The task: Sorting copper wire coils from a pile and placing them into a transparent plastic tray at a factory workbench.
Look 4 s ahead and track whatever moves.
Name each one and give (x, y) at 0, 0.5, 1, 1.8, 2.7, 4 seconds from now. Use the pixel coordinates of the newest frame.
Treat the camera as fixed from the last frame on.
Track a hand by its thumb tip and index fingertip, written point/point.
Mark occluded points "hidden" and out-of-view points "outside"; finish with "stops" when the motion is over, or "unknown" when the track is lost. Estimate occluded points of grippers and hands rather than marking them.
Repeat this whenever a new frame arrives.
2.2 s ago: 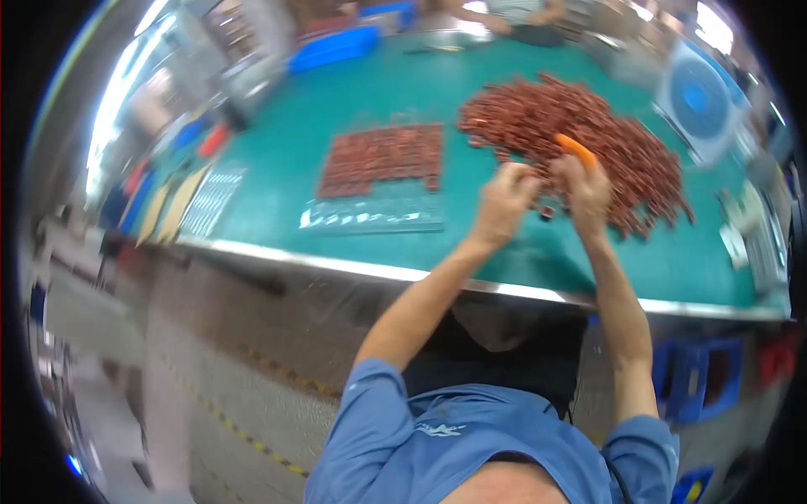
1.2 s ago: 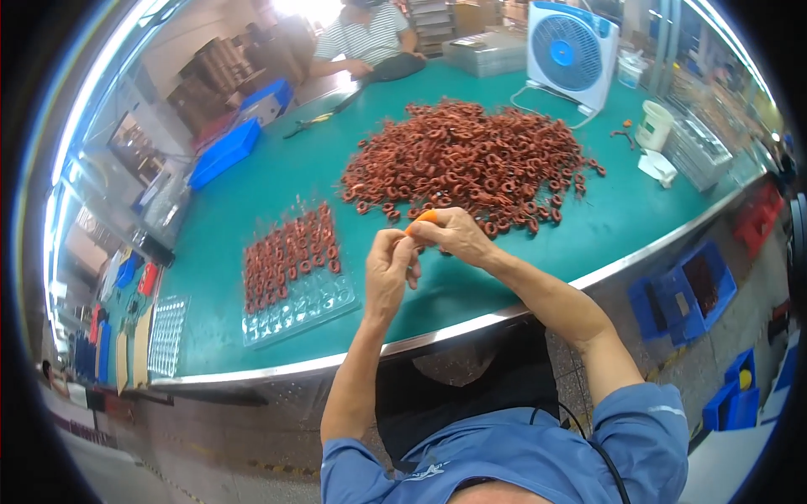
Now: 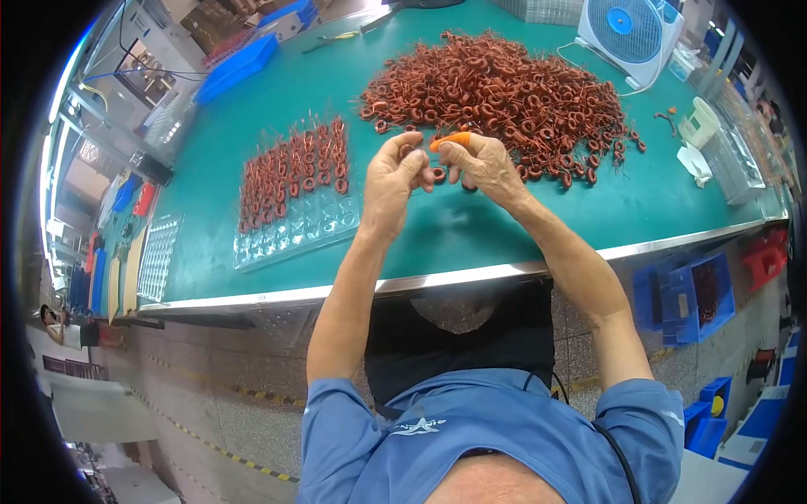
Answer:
copper wire ring coil: (414, 156) (431, 166) (437, 164) (433, 181) hidden hidden
left hand: (418, 147)/(422, 136) (432, 152)/(440, 155) (440, 160)/(449, 159) (441, 184)/(440, 177) (448, 174)/(459, 184) (441, 200)/(425, 187)
right hand: (442, 144)/(438, 150) (451, 134)/(445, 147) (450, 134)/(444, 149) (445, 149)/(432, 158) (466, 149)/(466, 139) (438, 170)/(443, 175)

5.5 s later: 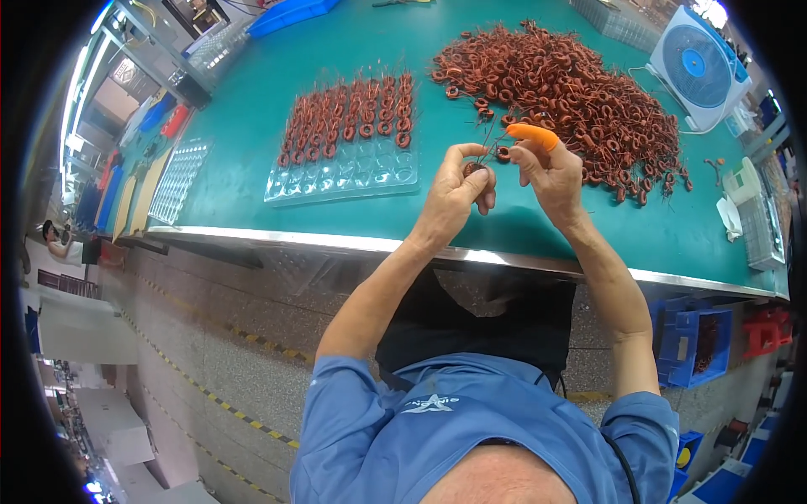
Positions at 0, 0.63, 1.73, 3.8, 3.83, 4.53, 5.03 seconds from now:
copper wire ring coil: (474, 171) (438, 168) hidden hidden hidden hidden hidden
left hand: (484, 169)/(486, 154) (446, 184)/(438, 157) (419, 194)/(424, 186) (466, 183)/(469, 178) (464, 183)/(468, 178) (457, 183)/(462, 166) (463, 191)/(463, 173)
right hand: (512, 151)/(514, 132) (445, 149)/(441, 136) (489, 163)/(489, 157) (486, 185)/(493, 190) (485, 184)/(492, 190) (486, 181)/(488, 171) (492, 185)/(484, 195)

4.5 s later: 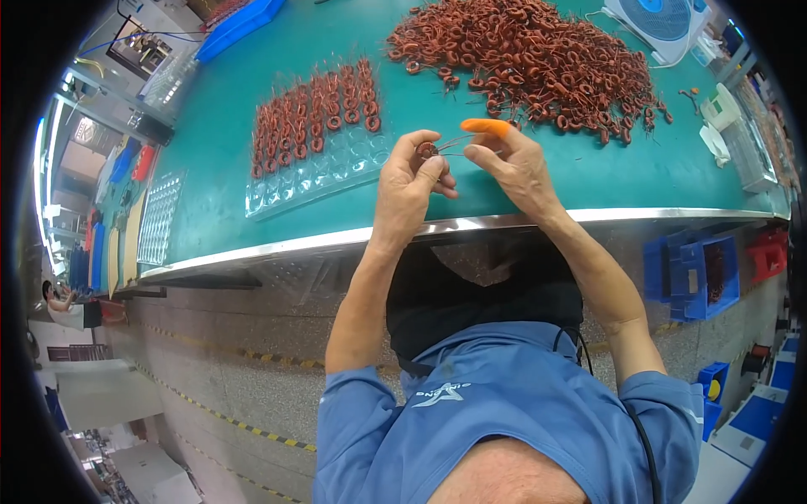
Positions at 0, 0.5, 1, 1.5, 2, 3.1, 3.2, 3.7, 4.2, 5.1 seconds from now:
copper wire ring coil: (426, 151) (433, 156) (461, 183) hidden hidden (451, 189) (452, 186) (445, 200) (471, 188) (478, 193)
left hand: (438, 155)/(440, 137) (446, 162)/(443, 144) (465, 185)/(472, 183) (479, 187)/(488, 183) (472, 201)/(478, 201) (452, 184)/(454, 175) (459, 183)/(456, 168) (448, 209)/(454, 190) (476, 192)/(477, 174) (481, 187)/(485, 176)
right hand: (468, 147)/(467, 137) (475, 150)/(468, 162) (483, 149)/(479, 170) (489, 168)/(486, 163) (486, 173)/(487, 166) (479, 174)/(472, 180) (476, 174)/(470, 181) (472, 186)/(464, 195) (499, 171)/(492, 181) (504, 174)/(491, 170)

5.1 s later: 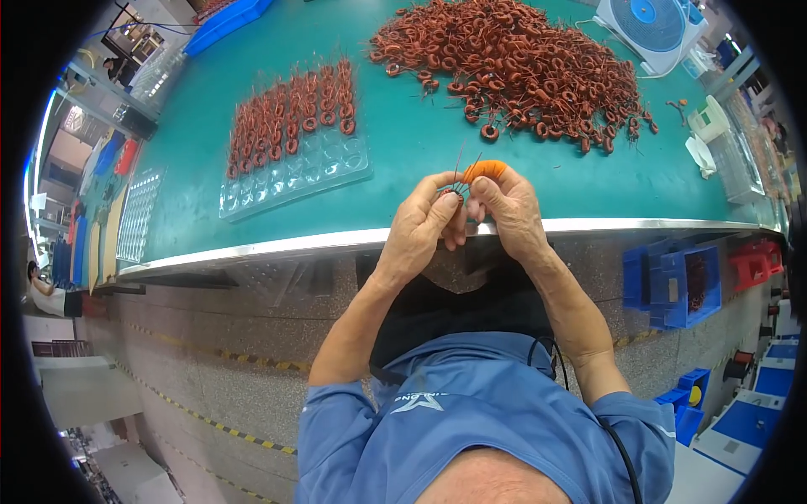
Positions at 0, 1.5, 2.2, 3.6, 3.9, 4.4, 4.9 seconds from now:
copper wire ring coil: (450, 198) (416, 192) (312, 134) (344, 128) stops
copper wire ring coil: hidden hidden hidden hidden hidden (421, 151) (422, 195)
left hand: (452, 192)/(457, 180) (423, 196)/(405, 178) (357, 184)/(330, 166) (364, 181)/(366, 175) (365, 181)/(368, 175) (413, 147)/(417, 133) (409, 172)/(428, 180)
right hand: (476, 179)/(464, 174) (423, 169)/(427, 150) (313, 110)/(313, 107) (489, 113)/(488, 101) (496, 96)/(489, 91) (450, 127)/(442, 113) (428, 176)/(432, 163)

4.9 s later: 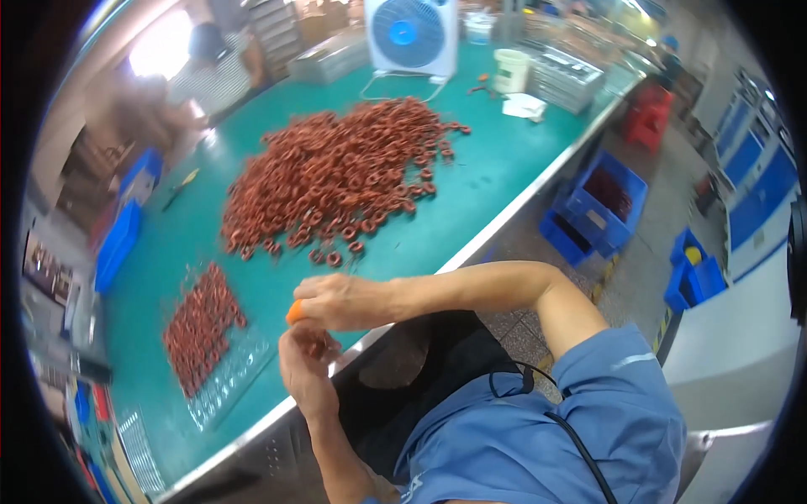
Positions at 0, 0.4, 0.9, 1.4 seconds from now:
copper wire ring coil: (310, 343) (317, 343) (300, 357) (300, 330)
left hand: (290, 334)/(310, 328) (329, 338)/(312, 324) (310, 349)/(295, 335) (316, 325)/(302, 313)
right hand: (305, 328)/(302, 317) (309, 317)/(310, 313) (311, 329)/(313, 318) (321, 322)/(320, 315)

